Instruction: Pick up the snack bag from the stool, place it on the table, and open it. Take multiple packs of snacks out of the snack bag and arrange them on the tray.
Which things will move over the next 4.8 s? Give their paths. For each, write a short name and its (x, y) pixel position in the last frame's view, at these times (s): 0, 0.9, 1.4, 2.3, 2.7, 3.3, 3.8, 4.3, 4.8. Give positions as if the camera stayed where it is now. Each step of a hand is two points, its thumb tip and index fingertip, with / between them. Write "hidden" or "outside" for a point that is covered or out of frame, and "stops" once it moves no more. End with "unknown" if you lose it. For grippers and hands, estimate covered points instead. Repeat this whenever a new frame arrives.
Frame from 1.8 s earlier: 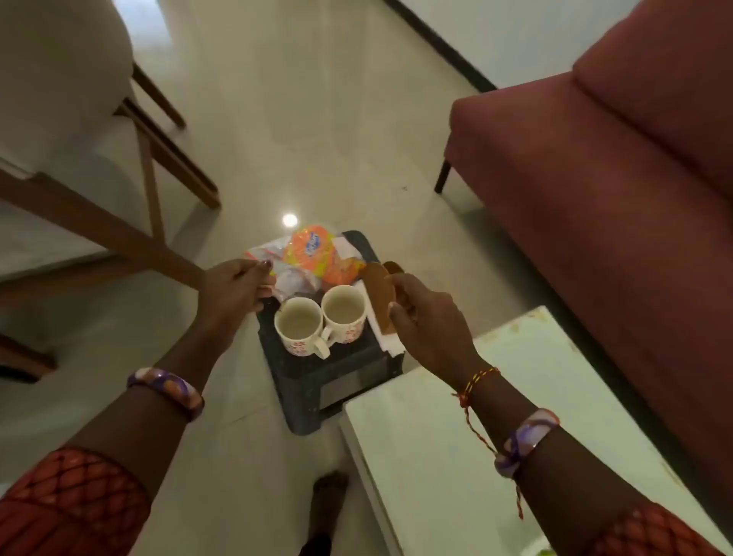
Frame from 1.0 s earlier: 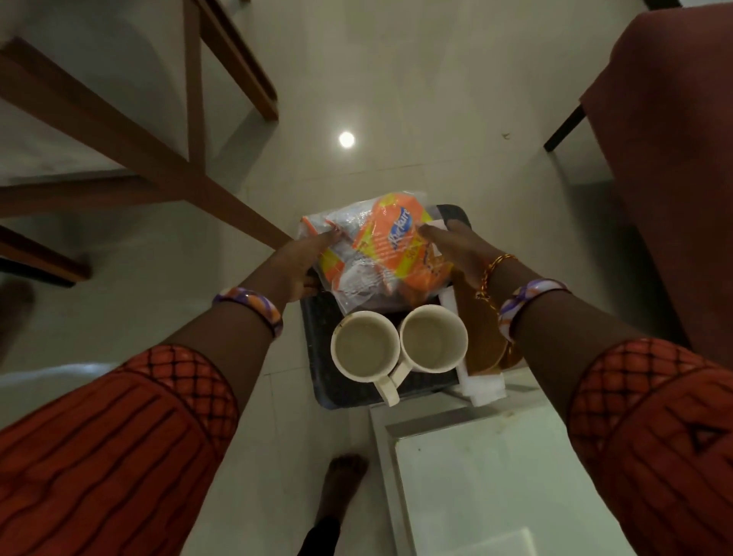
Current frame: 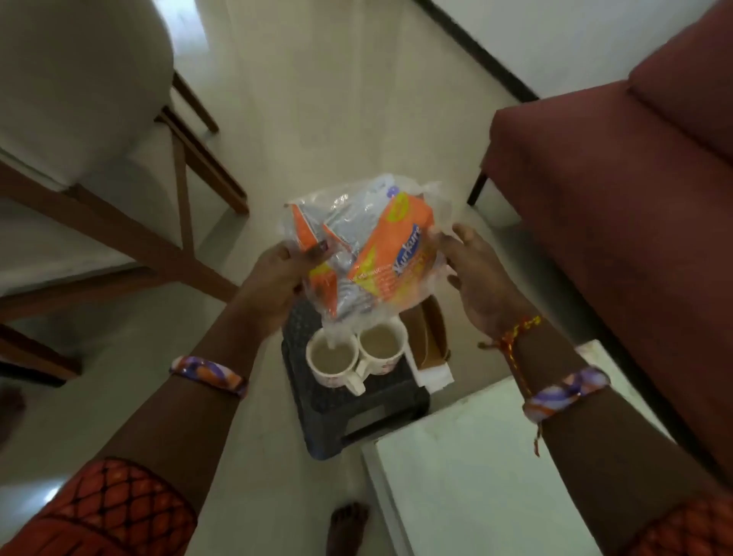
clear zip bag with blue seal: (364, 254) hidden hidden outside outside hidden outside outside outside

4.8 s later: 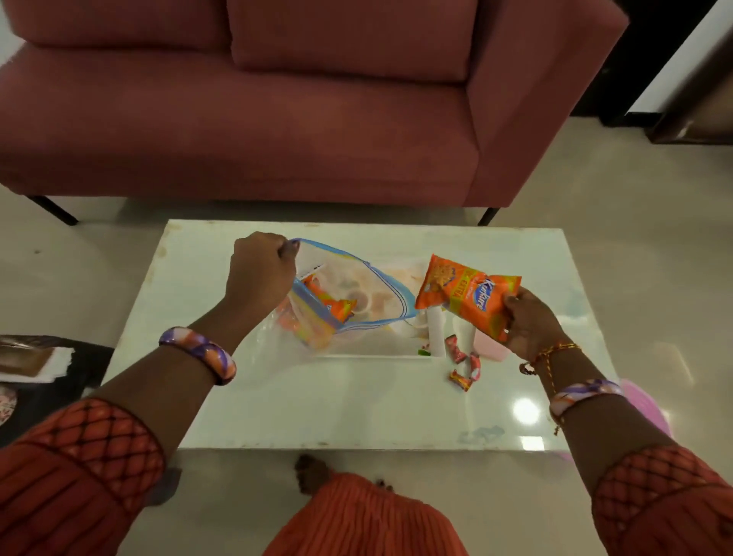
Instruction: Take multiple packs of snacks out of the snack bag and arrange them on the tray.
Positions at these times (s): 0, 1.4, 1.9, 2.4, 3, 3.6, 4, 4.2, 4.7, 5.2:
clear zip bag with blue seal: (338, 298) (363, 310) (346, 310) (324, 314) (341, 323) (354, 335) (354, 332) (354, 322) (367, 290) (363, 288)
orange Kurkure snack packet: (467, 296) (437, 325) stops
orange Kurkure snack packet: hidden (349, 312) (340, 326) (338, 358) (386, 350) (422, 318) (412, 319) (439, 302) (432, 266) (427, 281)
left hand: (291, 233)/(282, 258) (339, 277)/(337, 284) (327, 296)/(328, 294) (332, 312)/(325, 298) (320, 296)/(343, 276) (328, 317)/(345, 305) (344, 307)/(339, 308) (335, 303)/(319, 291) (348, 284)/(340, 256) (343, 284)/(339, 257)
right hand: (504, 292)/(498, 284) (447, 327)/(468, 320) (342, 339)/(338, 331) (358, 354)/(361, 366) (399, 358)/(393, 339) (420, 333)/(424, 322) (423, 330)/(422, 317) (446, 316)/(441, 305) (449, 262)/(448, 261) (448, 284)/(460, 268)

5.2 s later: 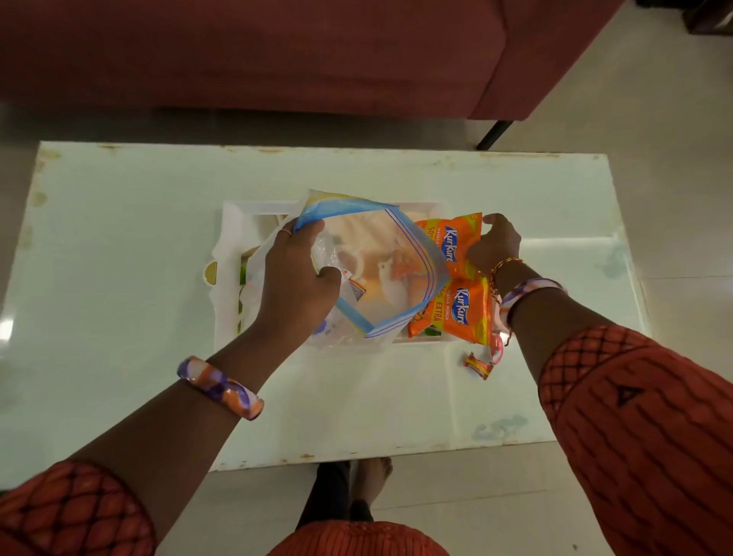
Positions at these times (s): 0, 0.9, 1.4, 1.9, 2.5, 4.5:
clear zip bag with blue seal: (357, 269) (346, 286) (339, 314) (310, 325) (328, 340) (287, 307)
orange Kurkure snack packet: (454, 310) (451, 317) (459, 317) (467, 317) stops
orange Kurkure snack packet: hidden (330, 298) (328, 318) (330, 317) (379, 351) hidden
left hand: (325, 266)/(317, 219) (288, 291)/(289, 240) (301, 325)/(298, 267) (297, 369)/(297, 309) (314, 288)/(298, 326) (209, 308)/(206, 241)
right hand: (472, 247)/(486, 220) (450, 305)/(471, 303) (423, 298)/(412, 284) (322, 341)/(310, 347) (426, 352)/(395, 325) unknown

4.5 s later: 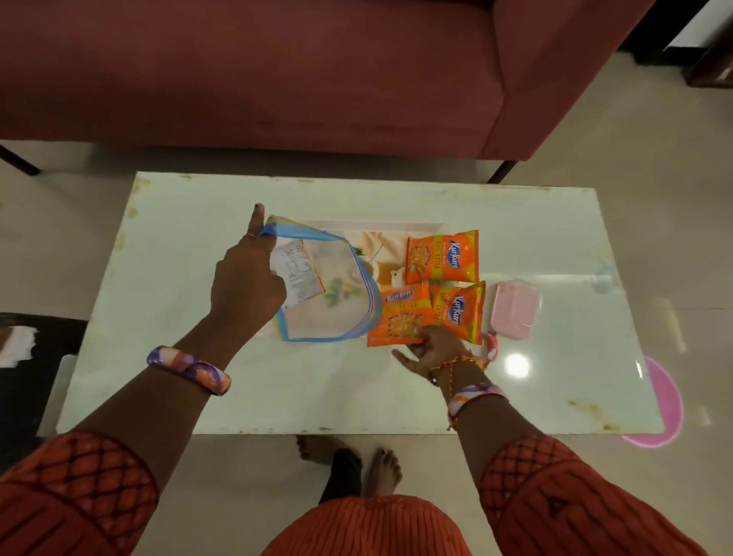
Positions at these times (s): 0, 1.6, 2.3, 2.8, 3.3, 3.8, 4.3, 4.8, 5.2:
clear zip bag with blue seal: (318, 284) (305, 328) (325, 333) (385, 398) (387, 388) (334, 346) (266, 272) (294, 257) (294, 256)
orange Kurkure snack packet: (295, 273) (306, 310) (412, 317) (391, 315) (370, 304) (305, 245) (416, 201) (398, 234) (391, 232)
left hand: (266, 279)/(267, 234) (272, 314)/(275, 292) (290, 281)/(282, 299) (323, 280)/(339, 324) (329, 305)/(331, 303) (253, 307)/(284, 280) (230, 266)/(219, 251) (292, 258)/(280, 259) (293, 252)/(282, 246)

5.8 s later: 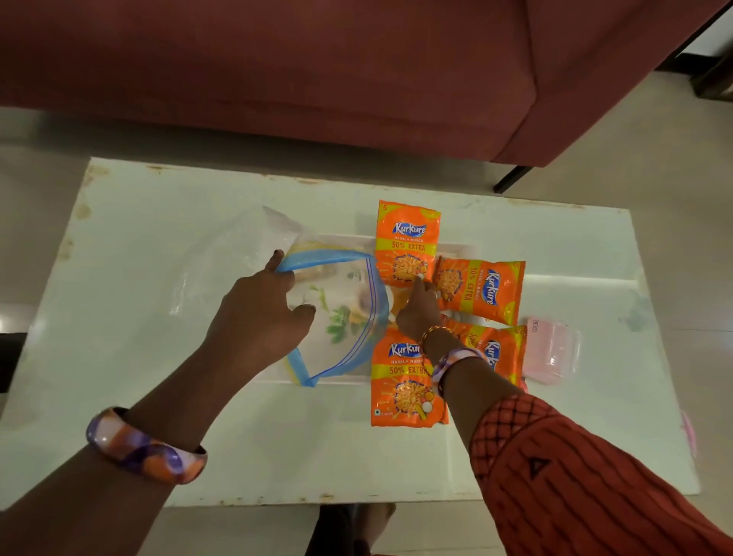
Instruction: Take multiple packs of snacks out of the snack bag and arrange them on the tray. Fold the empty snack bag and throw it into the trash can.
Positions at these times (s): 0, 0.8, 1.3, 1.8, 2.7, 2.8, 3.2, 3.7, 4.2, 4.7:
clear zip bag with blue seal: (304, 300) (303, 300) (312, 304) (309, 302) (319, 361) (294, 404) (262, 417) hidden (460, 535) hidden
orange Kurkure snack packet: (480, 289) (480, 289) (480, 289) (479, 269) stops
orange Kurkure snack packet: (407, 378) (398, 378) (409, 394) stops
left hand: (307, 302)/(292, 291) (314, 312)/(300, 302) (333, 319)/(312, 300) (329, 315)/(314, 312) (234, 306)/(295, 311) (203, 309)/(271, 347) unknown
right hand: (402, 312)/(421, 275) (377, 376)/(389, 338) (460, 346)/(463, 319) (452, 308)/(462, 284) (401, 346)/(431, 279) (378, 341)/(423, 247) (468, 238)/(456, 276) unknown

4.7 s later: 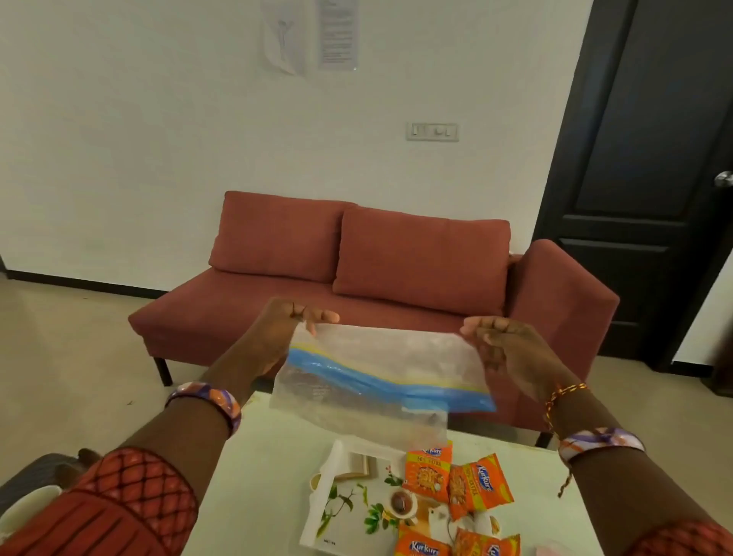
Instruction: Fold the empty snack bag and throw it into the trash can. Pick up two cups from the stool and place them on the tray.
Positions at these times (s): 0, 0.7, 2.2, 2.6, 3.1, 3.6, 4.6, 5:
clear zip bag with blue seal: (378, 381) (401, 374) (427, 430) outside outside outside outside hidden
left hand: (313, 334)/(313, 334) (389, 365)/(369, 319) (424, 416)/(433, 404) (595, 531)/(620, 530) outside outside outside (468, 517)/(467, 514)
right hand: (480, 330)/(458, 325) (395, 352)/(395, 350) (421, 417)/(442, 378) outside/(621, 534) outside outside outside (492, 554)/(476, 552)

